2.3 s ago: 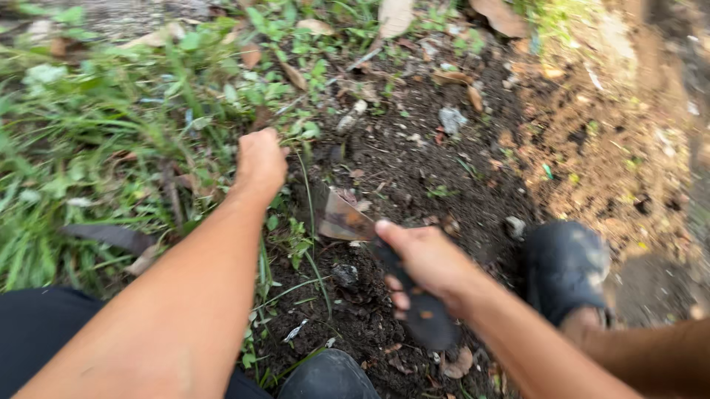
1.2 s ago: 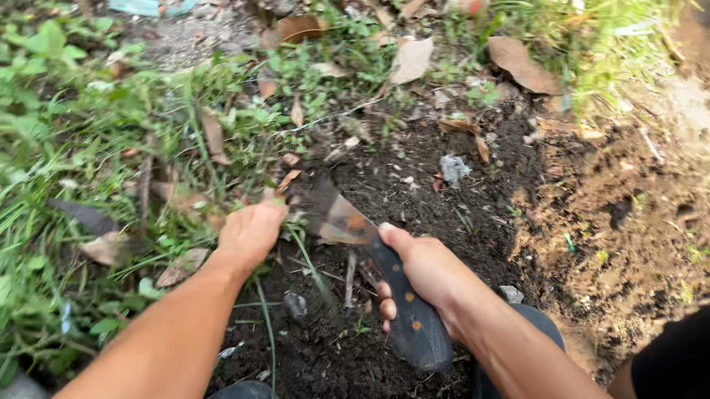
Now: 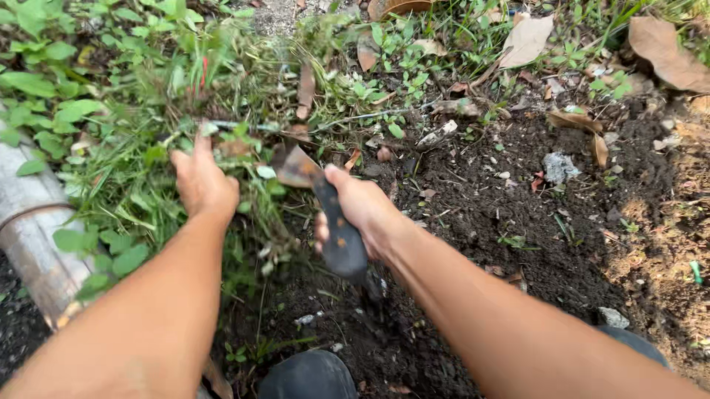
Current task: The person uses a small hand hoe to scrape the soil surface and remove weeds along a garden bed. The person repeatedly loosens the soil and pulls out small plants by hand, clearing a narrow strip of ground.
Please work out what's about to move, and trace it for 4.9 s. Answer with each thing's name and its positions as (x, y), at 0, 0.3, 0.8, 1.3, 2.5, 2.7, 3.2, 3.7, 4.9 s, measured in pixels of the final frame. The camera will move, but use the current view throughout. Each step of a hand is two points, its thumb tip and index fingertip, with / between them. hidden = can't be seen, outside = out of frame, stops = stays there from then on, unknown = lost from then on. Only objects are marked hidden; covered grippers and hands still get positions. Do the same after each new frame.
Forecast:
rusty scraper with black handle: (326, 206) (334, 202) (382, 109) (398, 148) (344, 221) (323, 248) (327, 226) (339, 208) (261, 186)
pile of loose grass and weeds: (200, 127) (222, 125) (261, 51) (222, 93) (141, 73) stops
left hand: (231, 178)/(205, 132) (249, 170)/(228, 129) (315, 85)/(313, 37) (308, 132)/(301, 92) (262, 211)/(246, 191) (236, 194)/(234, 197) (258, 189)/(250, 168) (221, 136)/(208, 147) (139, 177)/(120, 177)
right hand: (333, 167)/(327, 201) (344, 167)/(332, 199) (398, 75)/(377, 102) (403, 111)/(398, 149) (323, 187)/(345, 224) (322, 216)/(307, 249) (320, 193)/(332, 229) (326, 173)/(339, 206) (233, 156)/(248, 185)

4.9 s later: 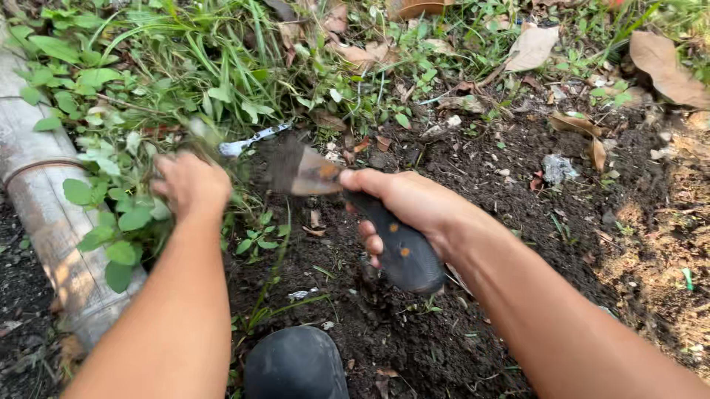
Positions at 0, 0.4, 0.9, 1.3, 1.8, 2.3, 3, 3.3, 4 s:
rusty scraper with black handle: (364, 211) (313, 248) (353, 232) (366, 252) (306, 252) (316, 238) (351, 251) (349, 273) (318, 263)
bunch of broad-leaved weeds: (117, 222) (117, 222) (117, 222) (117, 222) (117, 222) (117, 222) (117, 222) (120, 259) (73, 253)
left hand: (207, 170)/(187, 167) (220, 190)/(202, 193) (250, 194)/(209, 194) (213, 225)/(209, 222) (195, 207)/(181, 209) (189, 182)/(150, 143) (176, 193)/(145, 186) (229, 231)/(166, 211) (195, 164)/(164, 153)
right hand: (339, 175)/(349, 207) (300, 208)/(297, 244) (335, 194)/(338, 230) (345, 215)/(358, 250) (309, 219)/(284, 249) (287, 192)/(305, 229) (329, 219)/(350, 254) (315, 233)/(335, 272) (308, 224)/(317, 263)

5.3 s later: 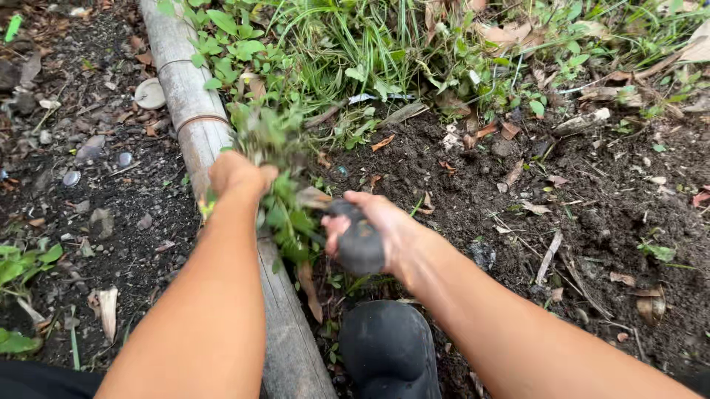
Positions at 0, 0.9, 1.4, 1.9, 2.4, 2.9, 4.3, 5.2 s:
rusty scraper with black handle: (344, 225) (321, 256) (362, 244) (552, 235) (663, 171) outside (555, 242) (468, 253)
bunch of broad-leaved weeds: (275, 177) (275, 184) (321, 133) (441, 113) (587, 83) (605, 67) hidden hidden
left hand: (274, 176)/(241, 173) (263, 189)/(251, 182) (322, 115)/(296, 106) (410, 146)/(400, 125) (534, 128)/(524, 92) (562, 147)/(542, 117) (415, 149)/(399, 145) (292, 243)/(281, 236)
right hand: (342, 193)/(324, 219) (299, 214)/(305, 244) (348, 201)/(337, 229) (532, 204)/(536, 229) (646, 177)/(660, 192) (700, 184)/(701, 212) (544, 233)/(539, 261) (455, 243)/(459, 266)

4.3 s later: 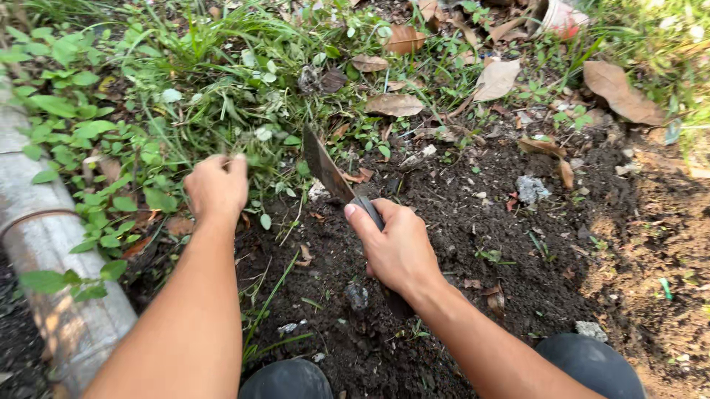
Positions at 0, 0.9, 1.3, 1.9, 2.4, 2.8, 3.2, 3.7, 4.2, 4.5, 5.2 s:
rusty scraper with black handle: (362, 213) (294, 250) (270, 239) (243, 253) (255, 260) (270, 269) (249, 283) (239, 324) (242, 276) (318, 216) (323, 191)
narrow curled brown leaf: (125, 368) (125, 368) (125, 368) (125, 368) (125, 368) (125, 368) (104, 325) (102, 303) hidden hidden hidden
left hand: (239, 161)/(226, 161) (142, 304)/(126, 301) (236, 261)/(207, 263) (225, 313)/(159, 284) (184, 285)/(172, 291) (98, 233)/(90, 259) (180, 337)/(154, 359) (164, 337)/(150, 343) (156, 221)/(163, 225) (209, 206)/(202, 210) (257, 139)/(253, 125)
right hand: (348, 208)/(357, 234) (274, 246)/(293, 265) (253, 231)/(274, 254) (221, 251)/(245, 268) (237, 261)/(260, 277) (244, 252)/(270, 276) (214, 270)/(241, 287) (217, 300)/(232, 332) (218, 244)/(233, 282) (294, 203)/(323, 219) (322, 156)/(319, 188)

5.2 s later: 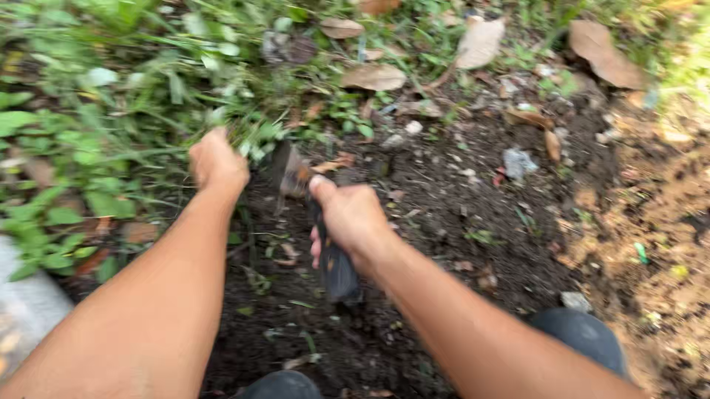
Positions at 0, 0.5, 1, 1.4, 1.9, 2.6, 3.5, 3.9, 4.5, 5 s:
rusty scraper with black handle: (319, 219) (319, 187) (323, 164) (284, 118) (294, 138) (288, 25) (183, 130) (177, 217) (158, 244) (138, 227)
pile of loose grass and weeds: (200, 67) (231, 64) (237, 64) (201, 19) (223, 18) outside (127, 27) stops
handful of leafy weeds with dry stalk: hidden hidden hidden hidden hidden hidden outside outside outside (4, 252)
left hand: (234, 153)/(227, 137) (255, 132)/(218, 112) (264, 134)/(189, 143) (226, 77)/(151, 69) (229, 89)/(147, 113) outside (169, 244)/(95, 235) (77, 256)/(53, 255) (47, 255)/(38, 257) (82, 219)/(83, 213)
right hand: (314, 180)/(315, 215) (324, 157)/(324, 187) (330, 126)/(322, 149) (272, 67)/(275, 102) (291, 83)/(286, 108) outside/(284, 9) (158, 116)/(176, 146) (142, 193)/(180, 220) (130, 211)/(134, 249) (127, 236)/(162, 226)

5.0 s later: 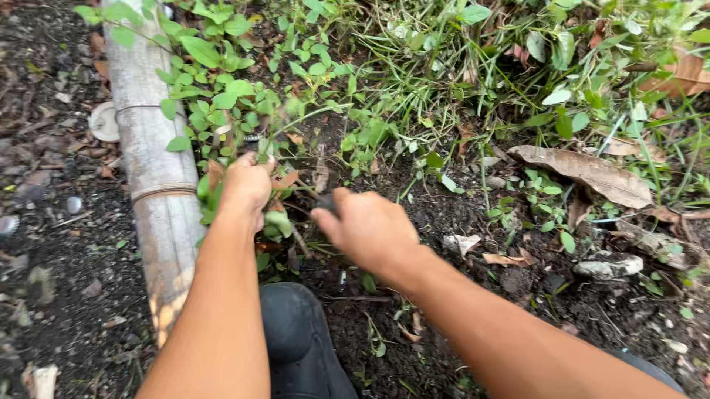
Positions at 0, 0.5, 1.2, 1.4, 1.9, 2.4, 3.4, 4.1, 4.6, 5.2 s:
rusty scraper with black handle: (323, 205) (455, 228) (411, 226) (398, 209) (376, 318) (344, 305) (270, 272) (284, 235) (300, 226) (522, 264)
handful of leafy weeds with dry stalk: (222, 177) (187, 201) (200, 171) (207, 155) (142, 209) (197, 182) (207, 169) (201, 145) (258, 121) (400, 132)
left hand: (265, 162)/(264, 154) (335, 164)/(300, 140) (234, 122)/(228, 128) (260, 150)/(231, 130) (231, 247)/(224, 238) (226, 210)/(205, 202) (232, 166)/(209, 163) (210, 171)/(204, 168) (237, 122)/(237, 129) (428, 160)/(401, 147)
right hand: (313, 211)/(339, 212) (446, 193)/(439, 226) (403, 187)/(403, 220) (392, 164)/(391, 199) (343, 281)/(364, 313) (324, 262)/(319, 298) (264, 231)/(255, 264) (270, 194)/(278, 231) (304, 190)/(285, 221) (529, 223)/(512, 260)

